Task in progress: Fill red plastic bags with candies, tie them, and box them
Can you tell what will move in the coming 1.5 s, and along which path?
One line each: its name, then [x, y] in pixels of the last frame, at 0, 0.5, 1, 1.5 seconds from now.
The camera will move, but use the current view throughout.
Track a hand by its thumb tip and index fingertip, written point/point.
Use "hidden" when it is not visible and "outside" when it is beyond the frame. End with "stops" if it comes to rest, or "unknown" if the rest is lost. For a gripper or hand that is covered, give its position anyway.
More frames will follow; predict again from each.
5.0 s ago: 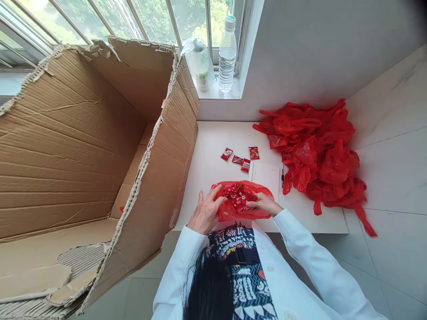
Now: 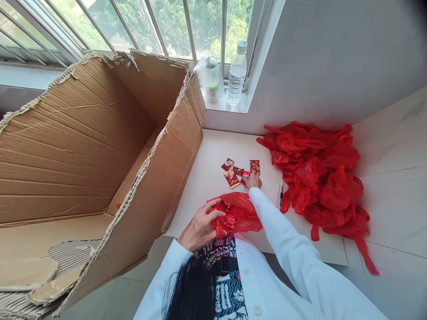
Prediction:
red and white candy packet: [246, 175] [246, 179] [253, 215] [249, 215]
right hand: [246, 175]/[250, 172] [252, 175]/[253, 174] [244, 202]/[242, 200] [241, 199]/[240, 197]

